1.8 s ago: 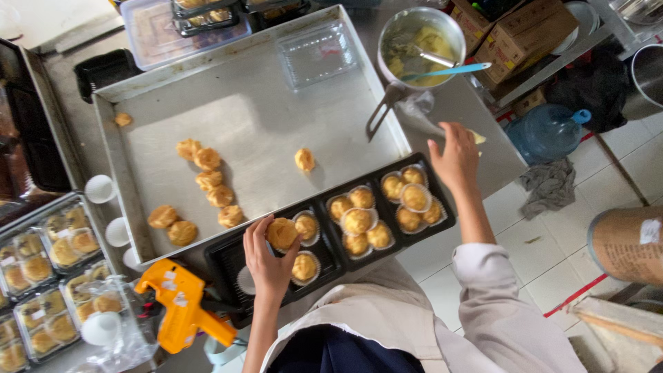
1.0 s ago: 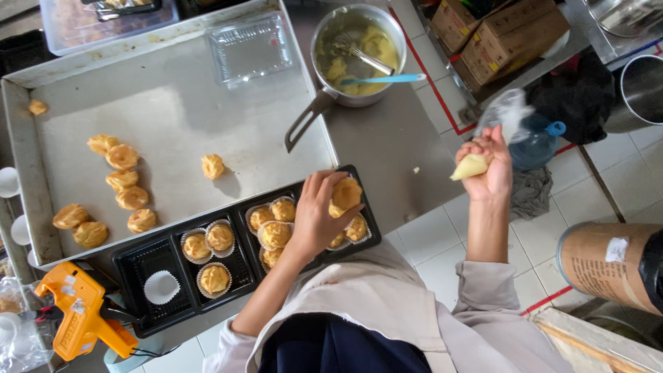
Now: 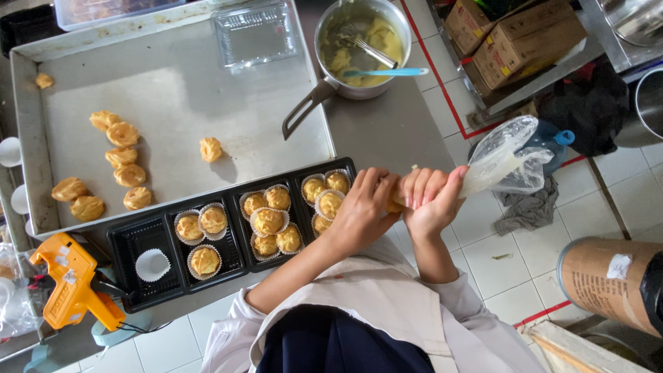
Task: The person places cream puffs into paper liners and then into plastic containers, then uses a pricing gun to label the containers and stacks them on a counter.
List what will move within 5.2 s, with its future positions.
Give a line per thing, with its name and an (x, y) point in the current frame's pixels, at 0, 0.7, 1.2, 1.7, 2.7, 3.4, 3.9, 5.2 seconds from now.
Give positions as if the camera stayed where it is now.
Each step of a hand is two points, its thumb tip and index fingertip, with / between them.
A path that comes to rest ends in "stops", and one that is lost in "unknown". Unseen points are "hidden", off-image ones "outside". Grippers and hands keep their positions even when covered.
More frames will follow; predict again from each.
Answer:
clear piping bag of yellow cream: (474, 174) (414, 170) (409, 164) (389, 169) (377, 192) (249, 182) stops
golden cream puff: (393, 199) (189, 172) (181, 168) stops
golden cream puff: (210, 149) (210, 149) (242, 160) (327, 217) (262, 232) (138, 274) (104, 281) (186, 275)
white paper liner: (152, 264) (152, 264) (152, 264) (152, 264) (152, 264) (135, 273) (122, 281) hidden
left hand: (396, 215)/(397, 177) (198, 176)/(176, 156) (260, 176)/(246, 149) (345, 231)/(332, 202) (290, 240)/(273, 211) (130, 295)/(98, 272) (121, 271)/(116, 269) (207, 298)/(202, 279)
right hand: (469, 171)/(435, 202) (450, 151)/(428, 192) (447, 149)/(421, 193) (392, 172)/(371, 211) (402, 164)/(384, 196) (163, 262)/(164, 252) (130, 285)/(123, 263) (205, 271)/(206, 257)

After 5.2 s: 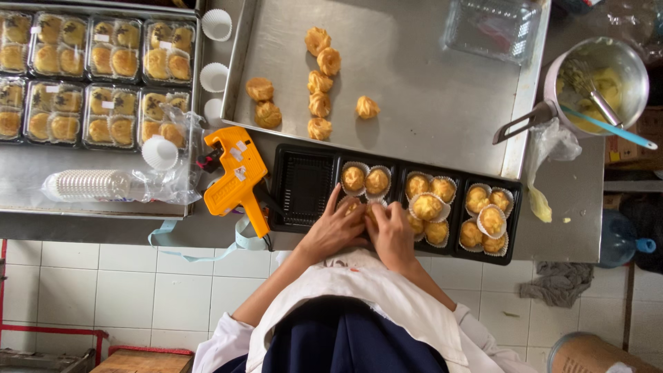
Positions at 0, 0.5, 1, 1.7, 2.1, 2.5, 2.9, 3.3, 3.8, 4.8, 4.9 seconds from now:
golden cream puff: (366, 107) (367, 100) (365, 109) (336, 150) (341, 169) (354, 200) (358, 221) stops
golden cream puff: (370, 216) (366, 234) stops
golden cream puff: (319, 128) (319, 128) (319, 128) (319, 128) (319, 128) (319, 128) (319, 128) (331, 130) (356, 138) (280, 144) (284, 145)
white paper liner: (217, 24) (217, 24) (223, 29) (327, 156) (339, 170) (352, 200) (356, 223) stops
white paper liner: (214, 111) (214, 111) (214, 111) (214, 111) (214, 111) (214, 111) (214, 111) (214, 111) (214, 111) (275, 130) (280, 137)
left hand: (366, 242)/(360, 222) (246, 82)/(247, 69) (220, 37)/(225, 40) (314, 167)/(328, 153) (325, 165)/(332, 152) (317, 185)/(314, 171) (210, 104)/(205, 95) (231, 94)/(223, 72) (236, 63)/(228, 54) (274, 131)/(271, 119) (276, 132)/(275, 136)
right hand: (366, 216)/(373, 204) (388, 112)/(354, 98) (359, 107)/(366, 100) (332, 164)/(334, 135) (337, 183)/(336, 162) (350, 208)/(355, 192) (343, 177)/(348, 158) (320, 140)/(338, 121) (349, 143)/(368, 121) (297, 150)/(297, 115) (289, 152)/(297, 118)

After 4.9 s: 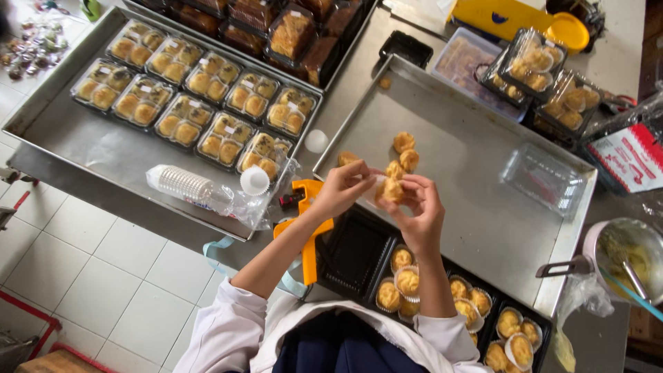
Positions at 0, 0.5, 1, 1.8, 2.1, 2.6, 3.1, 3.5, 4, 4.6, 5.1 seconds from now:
golden cream puff: (393, 191) (377, 209) (362, 222) (368, 229) (368, 229) (368, 229) (370, 229) (371, 229) (373, 229) hidden hidden
golden cream puff: (399, 179) (399, 179) (399, 179) (404, 178) (385, 202) (389, 206) (392, 221) (396, 238) (395, 241) (397, 245) (390, 241)
white paper liner: (380, 184) (378, 207) (361, 222) (369, 230) (369, 230) (369, 230) (370, 229) (372, 228) (373, 227) hidden hidden
white paper liner: (316, 141) (316, 141) (316, 141) (353, 173) (381, 198) (387, 203) (391, 222) (394, 240) (396, 243) (395, 245) (391, 245)
left hand: (373, 180)/(369, 183) (371, 192)/(368, 200) (318, 143)/(335, 119) (343, 165)/(359, 161) (371, 193)/(380, 183) (374, 199)/(382, 189) (380, 214)/(387, 211) (373, 251)/(384, 231) (374, 251)/(383, 235) (382, 237)/(384, 222) (377, 232)/(381, 223)
right hand: (385, 199)/(401, 176) (367, 219)/(375, 197) (359, 234)/(366, 210) (403, 188)/(420, 172) (380, 214)/(400, 176) (376, 212)/(418, 173) (378, 228)/(419, 194) (400, 241)/(440, 221) (384, 247)/(419, 218) (399, 243)/(443, 210) (383, 242)/(421, 198)

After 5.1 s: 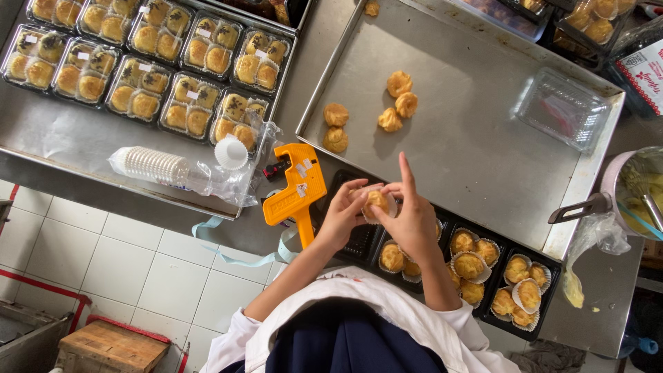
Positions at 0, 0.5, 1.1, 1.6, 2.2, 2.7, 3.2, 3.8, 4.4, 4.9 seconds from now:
golden cream puff: (377, 203) (394, 199) (369, 201) (365, 195) stops
golden cream puff: (390, 119) (390, 119) (390, 119) (390, 119) (390, 119) (390, 119) (375, 109) (354, 236) (371, 279) (350, 251)
white paper liner: (379, 206) (391, 199) (368, 199) stops
white paper liner: (231, 152) (231, 152) (231, 152) (231, 152) (231, 152) (208, 148) (276, 180) (348, 232) (370, 261) (349, 244)
left hand: (364, 194)/(367, 183) (368, 193)/(366, 174) (352, 205)/(354, 193) (323, 186)/(325, 170) (210, 166)/(201, 160) (207, 144)/(190, 139) (267, 177)/(263, 171) (336, 222)/(334, 220) (355, 244)/(353, 246) (339, 270)/(330, 250)
right hand: (370, 207)/(404, 154) (387, 202)/(437, 172) (360, 203)/(383, 171) (410, 218)/(380, 180) (491, 259)/(371, 293) (364, 261)/(342, 266) (377, 118)/(373, 114) (349, 227)/(356, 206) (365, 281)/(363, 258) (343, 244)/(349, 231)

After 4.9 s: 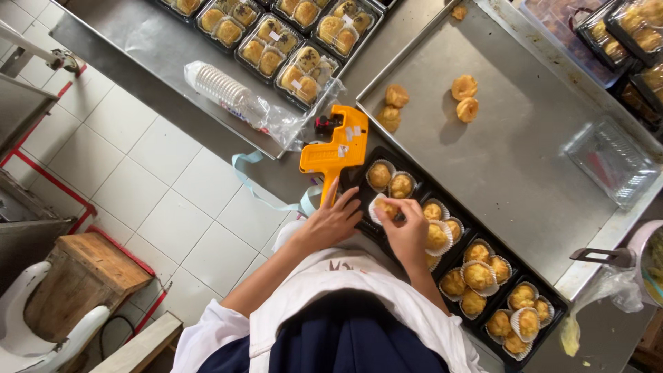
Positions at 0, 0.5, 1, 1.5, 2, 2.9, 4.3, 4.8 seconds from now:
golden cream puff: (386, 208) (356, 177) (346, 165) stops
white paper liner: (383, 209) (357, 180) (346, 168) stops
plastic sleeve of paper liners: (226, 90) (226, 90) (234, 86) (243, 100) (265, 116) (273, 120) (299, 122) (304, 122)
orange pricing gun: (338, 146) (337, 126) (324, 103) stops
left hand: (361, 233)/(361, 212) (326, 191)/(326, 177) (274, 92)/(271, 83) (223, 94)/(244, 57) (256, 110)/(262, 69) (265, 119)/(265, 71) (294, 130)/(290, 80) (300, 131)/(296, 79)
right hand: (377, 209)/(386, 200) (347, 183)/(370, 178) (341, 173)/(351, 163) (309, 127)/(300, 118) (274, 106)/(275, 89) (298, 107)/(297, 89) (301, 114)/(310, 95) (304, 115)/(307, 97)

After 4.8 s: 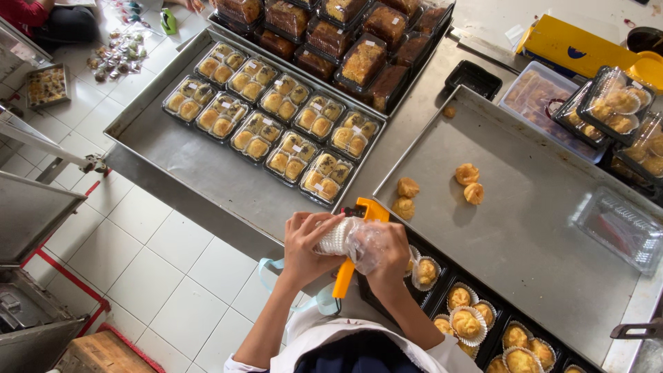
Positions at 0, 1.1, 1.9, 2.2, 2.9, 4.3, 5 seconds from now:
golden cream puff: (473, 193) (473, 193) (473, 193) (473, 193) (444, 243) (437, 298) (408, 290)
white paper liner: hidden (384, 234) (360, 223) (371, 222) (414, 240) (428, 299) (407, 288)
white paper liner: hidden (390, 231) (446, 236) (457, 228) stops
plastic sleeve of paper liners: (342, 237) (289, 192) stops
left hand: (347, 257)/(343, 215) (390, 250)/(387, 214) (354, 213)/(349, 208) (362, 212)/(361, 207) (408, 232)/(402, 235) (411, 324)/(409, 299) (397, 324)/(402, 305)
right hand: (352, 243)/(356, 231) (399, 232)/(414, 214) (458, 232)/(468, 226) (457, 227)/(480, 217) (434, 265)/(443, 232) (427, 302)/(438, 290) (410, 294)/(414, 284)

